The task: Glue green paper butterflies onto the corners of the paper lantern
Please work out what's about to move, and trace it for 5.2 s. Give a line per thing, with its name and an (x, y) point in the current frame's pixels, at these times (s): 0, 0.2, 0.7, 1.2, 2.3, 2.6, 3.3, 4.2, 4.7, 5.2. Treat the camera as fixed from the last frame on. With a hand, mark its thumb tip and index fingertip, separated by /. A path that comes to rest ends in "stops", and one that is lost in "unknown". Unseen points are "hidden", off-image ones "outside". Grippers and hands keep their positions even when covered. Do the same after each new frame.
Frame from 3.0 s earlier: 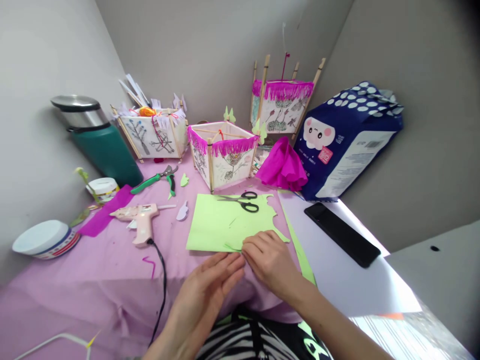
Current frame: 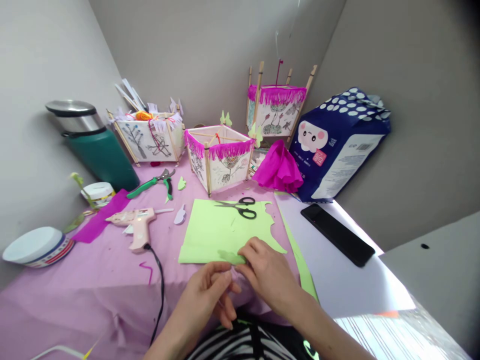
green paper butterfly: (229, 256) (232, 254) (224, 194) (207, 186) (215, 196) stops
black-handled scissors: (239, 207) (239, 207) (238, 206) (237, 203) (228, 206) stops
left hand: (236, 272)/(233, 272) (235, 264)/(226, 262) (232, 195)/(224, 198) (208, 180)/(206, 188) (216, 185)/(213, 195) stops
right hand: (241, 264)/(242, 263) (239, 260)/(245, 268) (248, 206)/(244, 202) (247, 208)/(240, 203) (225, 217)/(219, 206) stops

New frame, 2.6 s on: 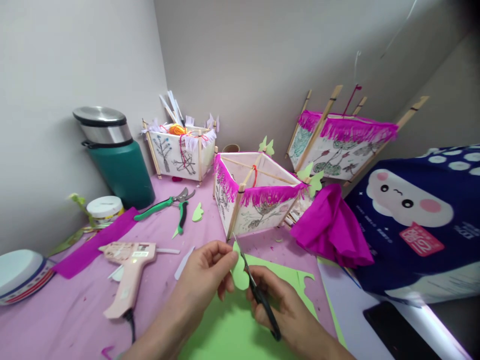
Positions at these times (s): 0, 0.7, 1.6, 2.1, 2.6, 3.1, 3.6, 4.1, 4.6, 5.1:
green paper butterfly: (239, 269) (238, 269) (238, 271) (239, 271) (238, 271) (237, 271) (236, 272) (236, 273) (236, 273) (254, 280)
black-handled scissors: (256, 290) (254, 291) (254, 290) (254, 289) (254, 290) (254, 291) (253, 292) (253, 290) (254, 288) (270, 274)
left hand: (243, 251)/(237, 261) (241, 251)/(235, 262) (241, 251)/(234, 263) (242, 251)/(236, 262) (240, 252)/(234, 264) (240, 253)/(234, 264) (240, 252)/(233, 262) (241, 252)/(234, 263) (240, 252)/(234, 262) (260, 276)/(253, 272)
right hand: (249, 312)/(242, 278) (247, 308)/(241, 283) (246, 306)/(241, 284) (245, 303)/(241, 285) (247, 308)/(242, 285) (247, 307)/(242, 286) (248, 311)/(241, 287) (247, 309)/(241, 286) (248, 301)/(243, 282) (255, 286)/(262, 266)

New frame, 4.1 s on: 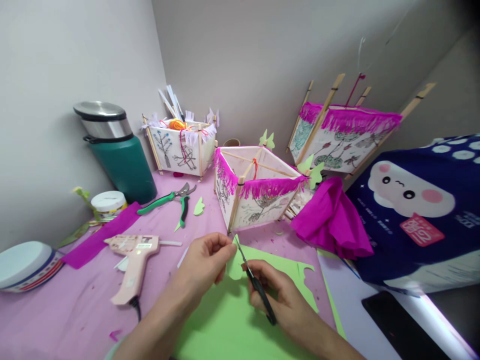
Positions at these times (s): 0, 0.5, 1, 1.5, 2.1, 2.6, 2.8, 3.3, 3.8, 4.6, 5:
green paper butterfly: (236, 262) (236, 262) (254, 269) (254, 263) (256, 261) (242, 246) (246, 250) (258, 263) (260, 266) (266, 265) (259, 261)
black-handled scissors: (253, 279) (254, 277) (268, 263) (272, 261) (272, 254) (268, 263) (271, 260) hidden hidden (294, 263) (294, 263)
left hand: (241, 243)/(234, 253) (240, 243)/(234, 252) (260, 265)/(253, 262) (257, 260)/(245, 265) (254, 259)/(246, 264) (239, 242)/(237, 252) (244, 245)/(238, 255) (255, 256)/(248, 265) (259, 261)/(250, 271) (266, 272)/(257, 267) (259, 260)/(254, 274)
right hand: (247, 296)/(242, 275) (248, 289)/(244, 271) (255, 275)/(262, 257) (260, 268)/(266, 252) (263, 263)/(267, 246) (286, 273)/(268, 255) (283, 268)/(271, 254) (277, 252)/(266, 258) (273, 253)/(267, 262) (267, 272)/(268, 275) (263, 263)/(268, 271)

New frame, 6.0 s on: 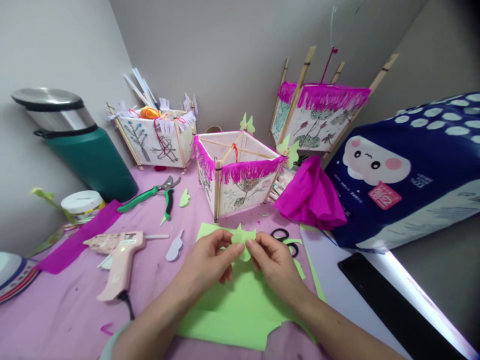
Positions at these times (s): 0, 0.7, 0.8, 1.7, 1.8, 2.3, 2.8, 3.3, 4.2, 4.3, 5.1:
green paper butterfly: (242, 241) (111, 260) (77, 277) (114, 256) (147, 234) (223, 213) (216, 227) stops
pink hot glue gun: (120, 251) (120, 251) (120, 251) (229, 215) (261, 204) (298, 229) (270, 247) (266, 247) stops
left hand: (246, 241)/(236, 248) (118, 263)/(122, 251) (80, 281)/(90, 265) (114, 262)/(124, 266) (146, 238)/(147, 243) (205, 213)/(219, 212) (201, 222)/(213, 225) (204, 221)/(213, 224) stops
right hand: (248, 240)/(259, 258) (210, 252)/(207, 268) (153, 265)/(149, 284) (175, 287)/(191, 256) (224, 263)/(235, 239) (267, 250)/(257, 230) (253, 260)/(244, 260) (247, 261)/(240, 261) (245, 259)/(240, 271) stops

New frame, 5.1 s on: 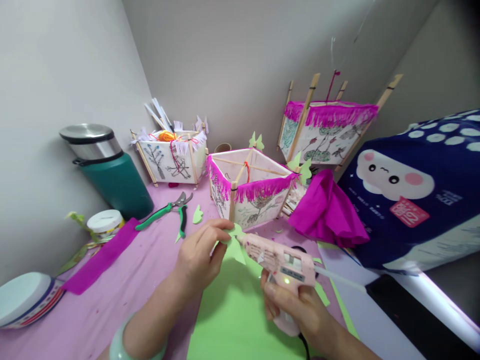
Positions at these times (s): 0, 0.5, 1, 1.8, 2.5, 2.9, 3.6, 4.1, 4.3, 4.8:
green paper butterfly: (235, 245) (236, 245) (225, 220) (237, 191) (236, 188) stops
pink hot glue gun: (281, 266) (283, 270) (291, 265) (284, 263) (282, 263) (280, 264) (279, 264) (281, 264) (284, 263) (280, 262)
left hand: (222, 239)/(231, 244) (223, 238)/(232, 244) (226, 219)/(221, 221) (239, 197)/(226, 200) (237, 194)/(225, 200) (237, 193)/(228, 196) (238, 190)/(232, 188) (242, 195)/(229, 184) (212, 163)/(216, 166) (241, 164)/(245, 168)
right hand: (265, 281)/(262, 299) (265, 283)/(265, 303) (273, 277)/(263, 283) (268, 273)/(260, 279) (265, 275)/(259, 276) (263, 276)/(257, 277) (262, 278)/(255, 280) (263, 277)/(256, 279) (267, 275)/(260, 273) (262, 277)/(258, 274)

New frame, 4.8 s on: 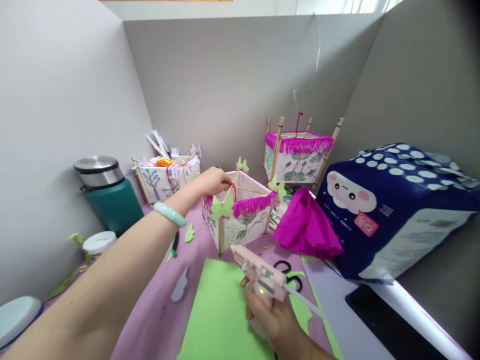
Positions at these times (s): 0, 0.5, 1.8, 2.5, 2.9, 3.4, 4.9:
green paper butterfly: (222, 207) (266, 203) (271, 197) stops
green paper butterfly: (189, 234) (189, 234) (190, 229) (236, 259) (241, 264) (224, 258) (221, 258)
pink hot glue gun: (262, 275) (261, 284) (258, 284) (273, 265) (275, 260) (271, 269) (260, 282)
left hand: (228, 186)/(233, 189) (232, 180)/(232, 182) (188, 233)/(186, 236) (236, 265)/(227, 260) (242, 270)/(237, 273) (222, 256)/(229, 255) (206, 256)/(219, 257)
right hand: (245, 289)/(243, 288) (246, 300)/(243, 288) (244, 300)/(243, 287) (248, 274)/(253, 270) (251, 270)/(255, 264) (251, 277)/(250, 276) (244, 298)/(243, 309)

